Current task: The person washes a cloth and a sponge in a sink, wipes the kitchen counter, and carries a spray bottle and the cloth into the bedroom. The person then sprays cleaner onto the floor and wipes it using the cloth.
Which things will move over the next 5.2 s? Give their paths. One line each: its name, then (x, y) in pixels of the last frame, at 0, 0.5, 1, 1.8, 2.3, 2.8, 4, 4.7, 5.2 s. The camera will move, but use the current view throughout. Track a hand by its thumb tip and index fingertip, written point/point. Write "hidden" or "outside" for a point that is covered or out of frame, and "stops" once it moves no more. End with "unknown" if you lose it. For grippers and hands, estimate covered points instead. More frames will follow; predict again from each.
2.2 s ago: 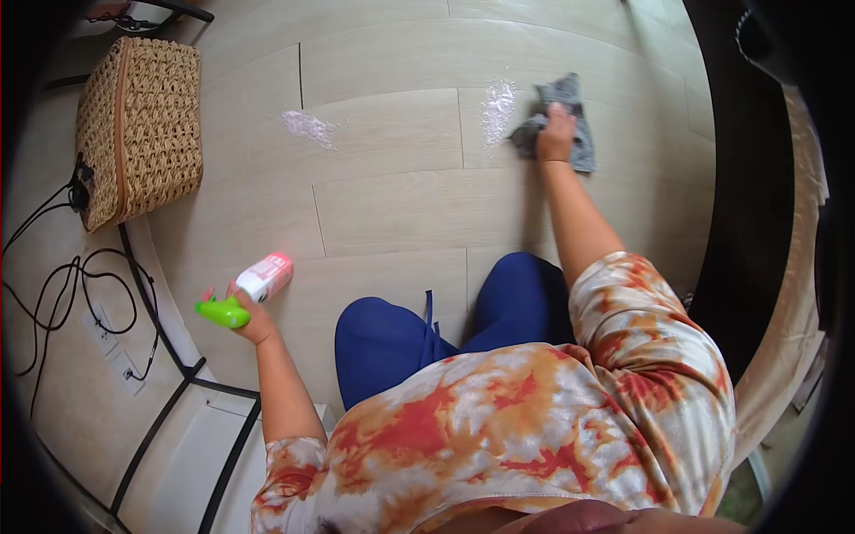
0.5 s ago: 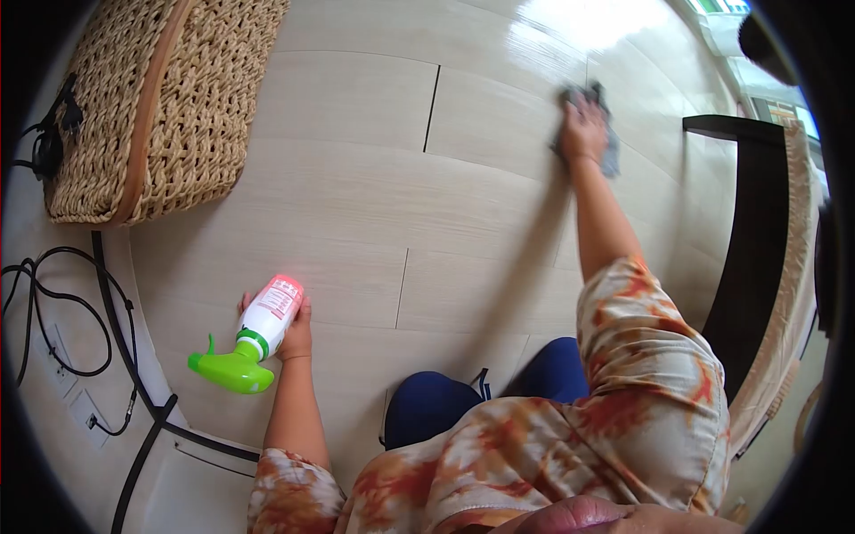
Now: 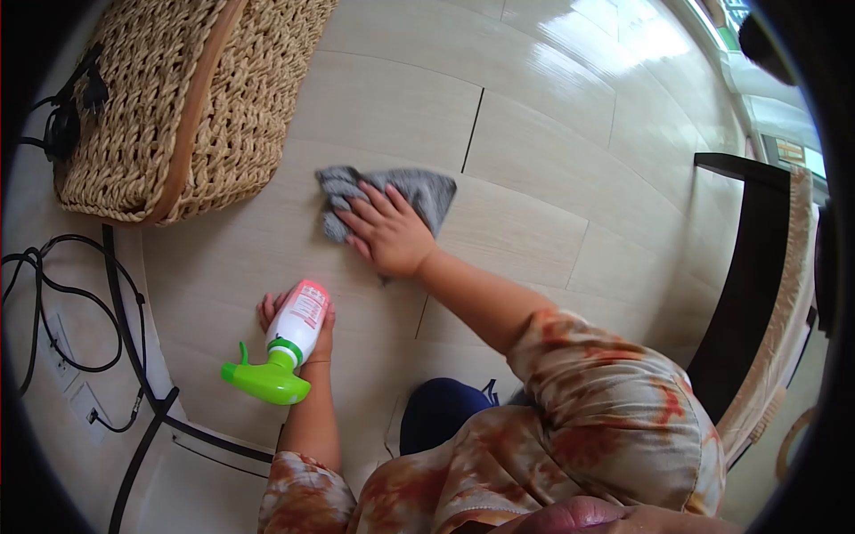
gray cleaning cloth: (387, 207) (367, 59) (537, 131) (604, 270) (521, 300) (584, 366) (571, 385) (572, 376) (572, 374)
spray bottle with green trigger: (290, 338) (296, 343) (282, 335) (262, 319) (257, 308) (351, 451) (335, 461) (355, 464) (370, 466)
left hand: (336, 302)/(286, 284) (332, 297)/(290, 283) (330, 300)/(290, 285) (327, 296)/(292, 287) (309, 293)/(271, 294) (377, 428)/(358, 420) (369, 433)/(354, 421) unknown
right hand: (352, 237)/(343, 207) (322, 65)/(325, 36) (514, 125)/(521, 101) (593, 251)/(596, 244) (497, 304)/(504, 281) (575, 352)/(586, 344) (559, 382)/(570, 369) (556, 382)/(568, 365) (557, 380)/(564, 364)

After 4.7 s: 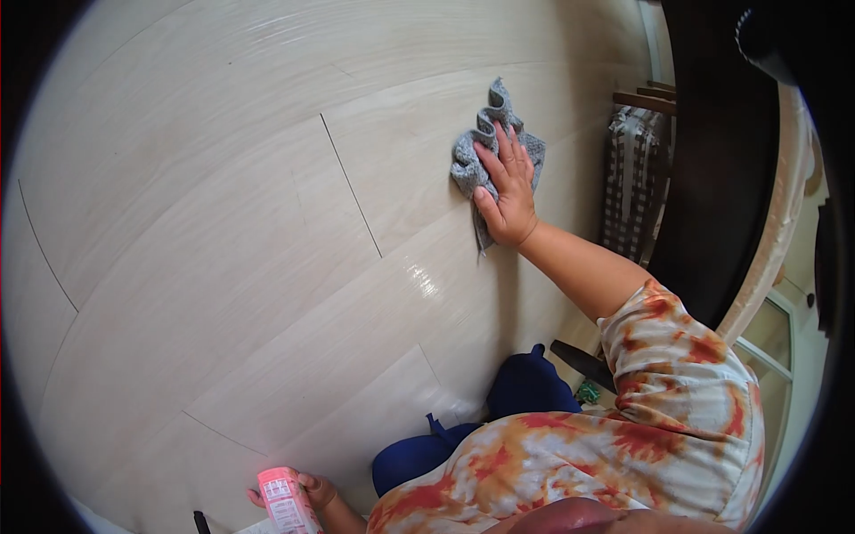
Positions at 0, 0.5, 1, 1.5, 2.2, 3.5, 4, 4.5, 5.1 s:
gray cleaning cloth: (497, 158) (491, 151) (545, 185) (301, 340) (519, 291) (484, 352) (502, 375) (368, 490) (367, 491)
spray bottle with green trigger: (295, 517) (305, 516) (283, 506) (293, 510) (385, 480) (358, 478) (443, 490) (445, 475) (437, 473)
right hand: (475, 187)/(473, 143) (473, 182)/(461, 144) (532, 184)/(540, 159) (261, 381)/(229, 342) (493, 291)/(513, 266) (462, 367)/(461, 347) (480, 384)/(490, 368) (364, 502)/(351, 505) (370, 504)/(353, 500)

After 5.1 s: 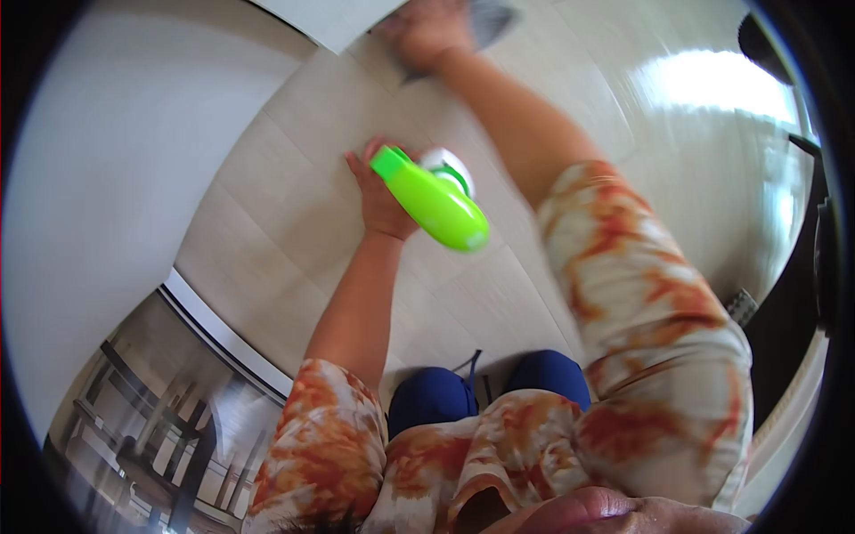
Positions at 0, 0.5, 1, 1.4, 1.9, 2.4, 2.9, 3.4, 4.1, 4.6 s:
gray cleaning cloth: (454, 27) (625, 330) (426, 103) (610, 334) (657, 305) (659, 279) (658, 285) (659, 252) (531, 275) (466, 241)
spray bottle with green trigger: (441, 187) (310, 288) (324, 292) (310, 277) (305, 284) (297, 283) (299, 284) (302, 284) (318, 275) (326, 270)
left hand: (431, 174)/(419, 152) (362, 273)/(323, 253) (369, 273)/(322, 248) (372, 272)/(349, 246) (370, 272)/(347, 251) (358, 267)/(334, 249) (363, 268)/(336, 248) (368, 268)/(342, 250) (377, 272)/(349, 250) (367, 269)/(330, 248)
right hand: (385, 32)/(401, 14) (634, 307)/(644, 321) (370, 109)/(380, 77) (592, 322)/(616, 312) (671, 284)/(677, 293) (665, 251)/(675, 251) (668, 259)/(669, 260) (652, 235)/(666, 225) (588, 268)/(556, 249) (424, 251)/(433, 213)

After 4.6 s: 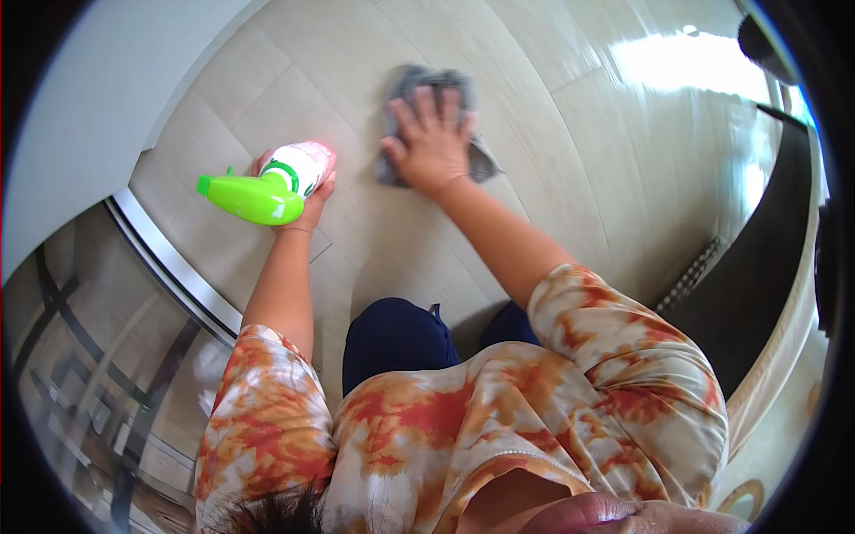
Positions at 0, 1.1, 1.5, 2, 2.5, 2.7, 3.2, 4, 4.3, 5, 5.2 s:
gray cleaning cloth: (433, 125) (353, 9) outside (190, 140) (291, 285) (196, 167) (258, 248) (260, 127) (265, 102) (520, 176) (527, 155)
spray bottle with green trigger: (283, 178) (374, 232) (395, 258) (392, 259) (444, 302) (434, 307) (435, 307) (442, 303) (447, 305) (404, 325) (404, 325)
left hand: (327, 179)/(289, 153) (358, 227)/(327, 211) (382, 260)/(347, 231) (378, 265)/(340, 234) (425, 309)/(402, 278) (425, 310)/(397, 281) (422, 309)/(402, 279) (426, 315)/(408, 279) (427, 312)/(412, 275) (393, 295)/(393, 275) (392, 292)/(395, 272)
right hand: (389, 136)/(399, 98) (325, 28)/outside outside (166, 184)/(161, 156) (307, 306)/(298, 305) (177, 194)/(165, 180) (276, 275)/(251, 268) (259, 143)/(237, 137) (260, 122)/(234, 116) (502, 171)/(524, 146) (508, 148)/(528, 122)

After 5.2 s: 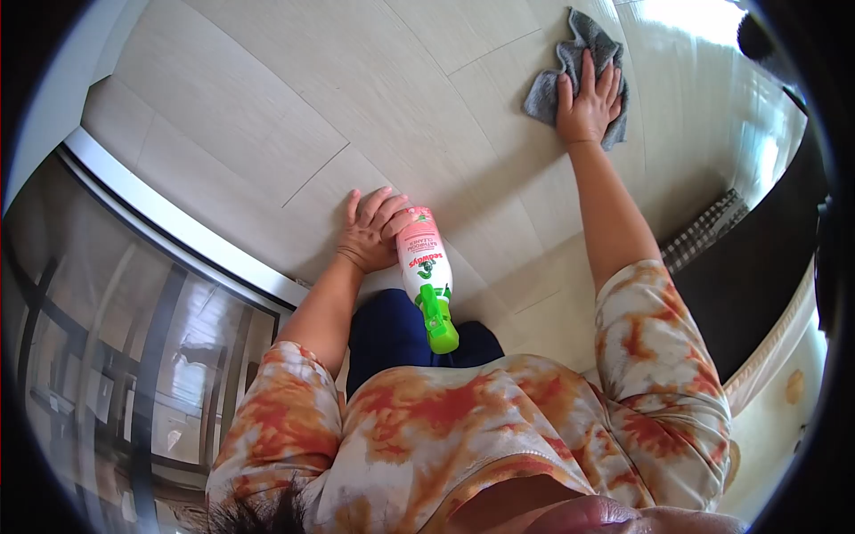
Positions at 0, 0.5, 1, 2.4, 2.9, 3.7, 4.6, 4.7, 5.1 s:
gray cleaning cloth: (581, 83) (425, 127) (591, 268) (559, 330) (541, 330) (541, 346) (594, 313) (604, 287) (619, 289)
spray bottle with green trigger: (426, 270) (385, 257) (394, 255) (553, 381) (544, 356) (503, 308) (485, 301) (484, 300) (490, 307)
left hand: (409, 228)/(415, 208) (407, 218)/(407, 200) (432, 240)/(429, 210) (551, 387)/(564, 379) (541, 356)/(556, 347) (502, 300)/(528, 285) (496, 277)/(521, 273) (496, 274)/(521, 272) (509, 278)/(522, 276)
right hand: (558, 70)/(585, 46) (386, 162)/(376, 131) (595, 257)/(607, 259) (549, 332)/(561, 330) (544, 324)/(555, 322) (554, 346)/(553, 344) (599, 308)/(606, 301) (610, 279)/(616, 274) (614, 284)/(622, 280)

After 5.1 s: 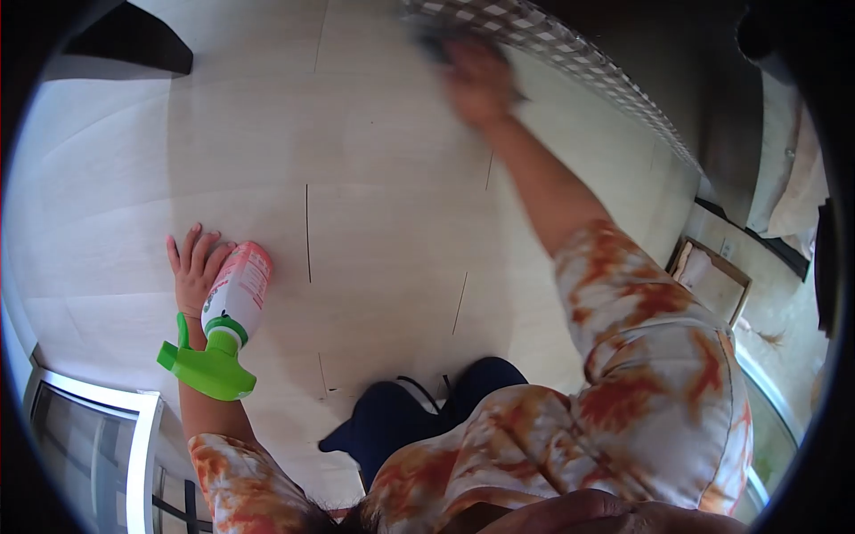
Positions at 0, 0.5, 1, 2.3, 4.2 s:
gray cleaning cloth: (465, 56) (330, 112) (606, 207) (624, 137) (635, 164)
spray bottle with green trigger: (230, 314) (209, 302) (255, 268) (576, 214) (647, 201)
left hand: (225, 257)/(227, 240) (240, 271)/(231, 241) (304, 258)/(284, 243) (576, 210)/(577, 181) (637, 198)/(647, 185)
right hand: (442, 64)/(443, 42) (284, 124)/(291, 91) (594, 203)/(603, 191) (617, 145)/(616, 131) (635, 170)/(636, 157)

